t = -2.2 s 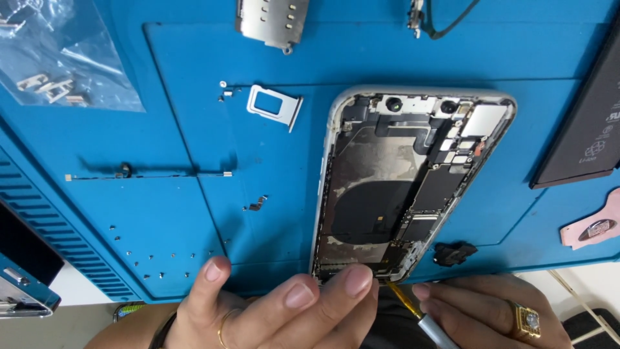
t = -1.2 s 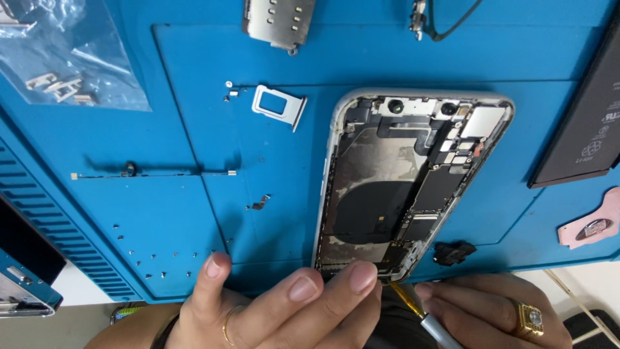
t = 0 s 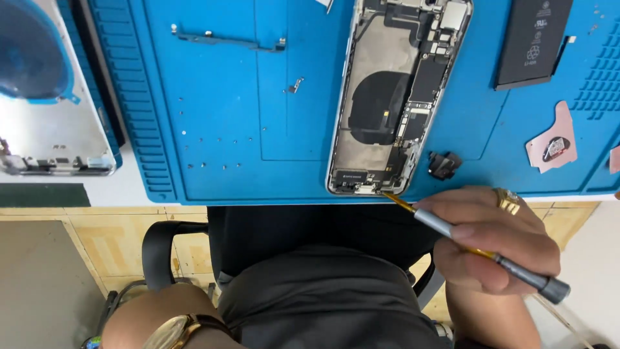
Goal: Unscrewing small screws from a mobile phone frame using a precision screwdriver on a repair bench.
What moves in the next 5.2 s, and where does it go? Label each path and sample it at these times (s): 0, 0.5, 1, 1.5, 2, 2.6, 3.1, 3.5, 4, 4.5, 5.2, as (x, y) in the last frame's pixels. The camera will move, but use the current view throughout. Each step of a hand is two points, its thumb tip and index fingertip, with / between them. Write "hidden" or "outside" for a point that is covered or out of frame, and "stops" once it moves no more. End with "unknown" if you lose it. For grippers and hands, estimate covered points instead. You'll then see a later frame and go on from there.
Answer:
gold-tipped grey precision screwdriver: (475, 247) (486, 255) (442, 243) (412, 228) (418, 218) (475, 229) (466, 231) (528, 280) (464, 288) (456, 266) (447, 253)
black Taptic Engine module: (351, 177) (351, 177) (351, 177) (351, 177) (354, 188) (195, 148) (176, 85) (169, 91) stops
right hand: (486, 268)/(478, 232) (515, 287)/(492, 238) (406, 208)/(398, 196) (372, 200)/(373, 195) (374, 199)/(381, 196) (416, 204)/(420, 197) (411, 207)/(413, 200) (505, 264)/(465, 241) (473, 295)/(429, 246) (473, 279)/(456, 236) (439, 236)/(428, 242)

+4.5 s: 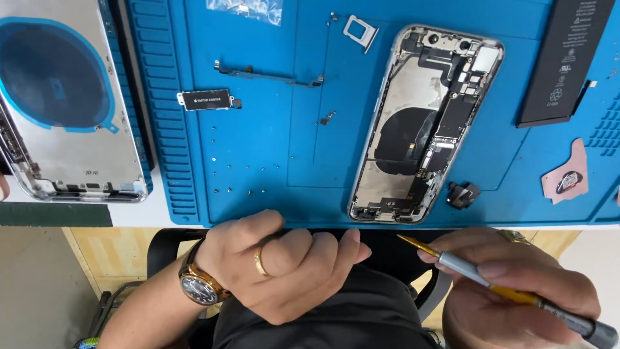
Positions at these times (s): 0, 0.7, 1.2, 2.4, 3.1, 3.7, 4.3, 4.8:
gold-tipped grey precision screwdriver: (504, 290) (489, 275) (459, 259) (436, 240) outside hidden hidden hidden
small black bracket: hidden hidden (365, 213) (243, 224) (243, 229) stops
left hand: (370, 255)/(353, 241) (369, 214)/(365, 215) (364, 211)/(369, 225) (236, 219)/(232, 220) outside/(367, 336) (363, 268)/(354, 249) (374, 265)/(383, 247) (356, 244)/(370, 232)
right hand: (529, 307)/(500, 257) (483, 258)/(464, 261) (431, 240)/(415, 253) (413, 222)/(407, 237) outside outside outside unknown

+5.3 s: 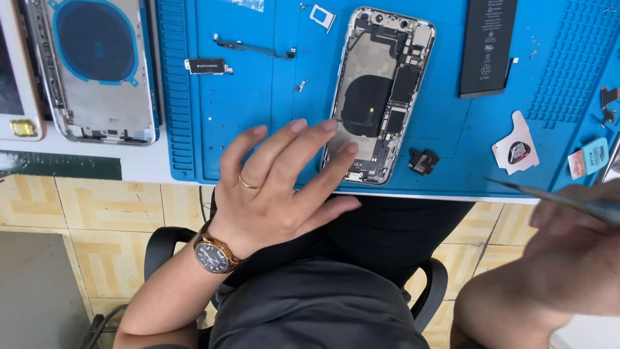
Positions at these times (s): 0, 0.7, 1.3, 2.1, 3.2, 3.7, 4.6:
grey screwdriver with yellow band: (576, 202) (528, 139) (523, 134) (471, 124) (448, 123) (480, 125) (443, 156)
left hand: (362, 196)/(353, 148) (384, 224)/(367, 122) (382, 225)/(367, 128) (376, 225)/(361, 128) (377, 220)/(361, 128) (351, 237)/(350, 173) (396, 175)/(373, 141)
right hand: (609, 231)/(562, 209) (509, 157)/(528, 117) (464, 156)/(507, 126) (449, 171)/(460, 92) (450, 171)/(440, 106) (450, 166)/(450, 105) (453, 195)/(450, 154)

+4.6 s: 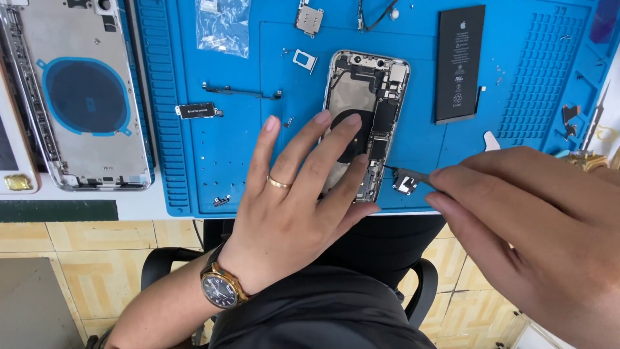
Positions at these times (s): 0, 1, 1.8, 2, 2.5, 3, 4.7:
grey screwdriver with yellow band: (426, 178) (414, 178) (524, 134) (502, 104) (522, 125) outside hidden
left hand: (384, 196)/(361, 165) (360, 219)/(339, 177) (242, 73)/(302, 9) (363, 57)/(395, 9) (407, 79)/(427, 14) (341, 177)/(384, 132) (323, 203)/(343, 176)
right hand: (438, 216)/(432, 177) (445, 244)/(415, 180) (501, 133)/(521, 113) (486, 99)/(511, 86) (507, 131)/(539, 114) outside unknown

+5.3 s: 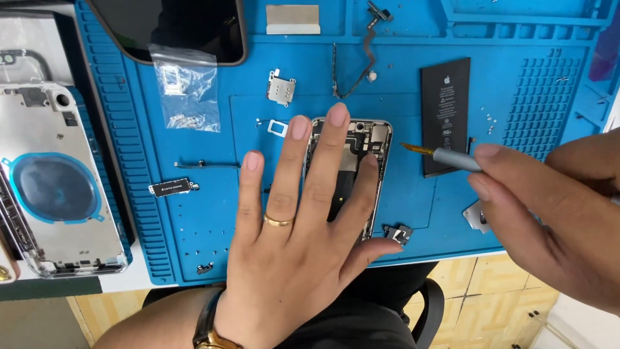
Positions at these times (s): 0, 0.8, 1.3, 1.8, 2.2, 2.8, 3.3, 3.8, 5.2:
gold-tipped grey precision screwdriver: (480, 166) (484, 190) (483, 195) (490, 193) (478, 166) (445, 158) (442, 160) (426, 147) (510, 108)
left hand: (415, 246)/(371, 163) (411, 233)/(384, 147) (411, 234)/(384, 149) (389, 250)/(367, 171) (389, 273)/(365, 191) (384, 276)/(359, 191) (383, 276)/(359, 194) (380, 286)/(357, 208) (428, 187)/(362, 99)
right hand: (486, 197)/(479, 140) (466, 215)/(438, 141) (463, 222)/(437, 143) (474, 209)/(450, 134) (449, 188)/(432, 121) (445, 195)/(411, 131) (438, 198)/(399, 145) (436, 193)/(389, 135) (496, 139)/(468, 95)

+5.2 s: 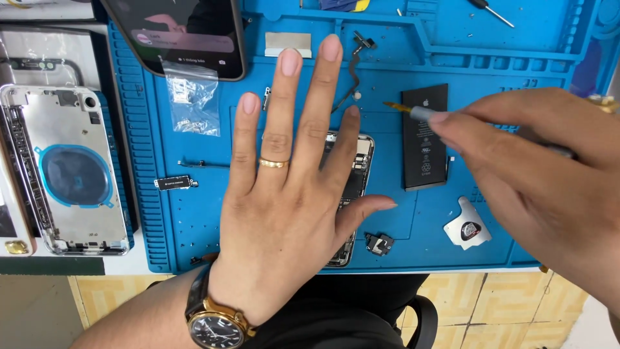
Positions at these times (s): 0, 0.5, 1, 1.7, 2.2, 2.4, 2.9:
gold-tipped grey precision screwdriver: (470, 128) (447, 196) (417, 220) (405, 226) (390, 214) (394, 220) (409, 231)
left hand: (402, 197)/(344, 114) (374, 291)/(348, 228) (367, 298)/(353, 231) (346, 311)/(339, 234) (334, 325)/(330, 243) (338, 325)/(333, 245) (349, 331)/(336, 252)
right hand: (460, 155)/(433, 115) (454, 232)/(449, 180) (410, 253)/(431, 219) (379, 254)/(429, 237) (393, 243)/(388, 207) (402, 245)/(390, 219) (399, 257)/(390, 231)

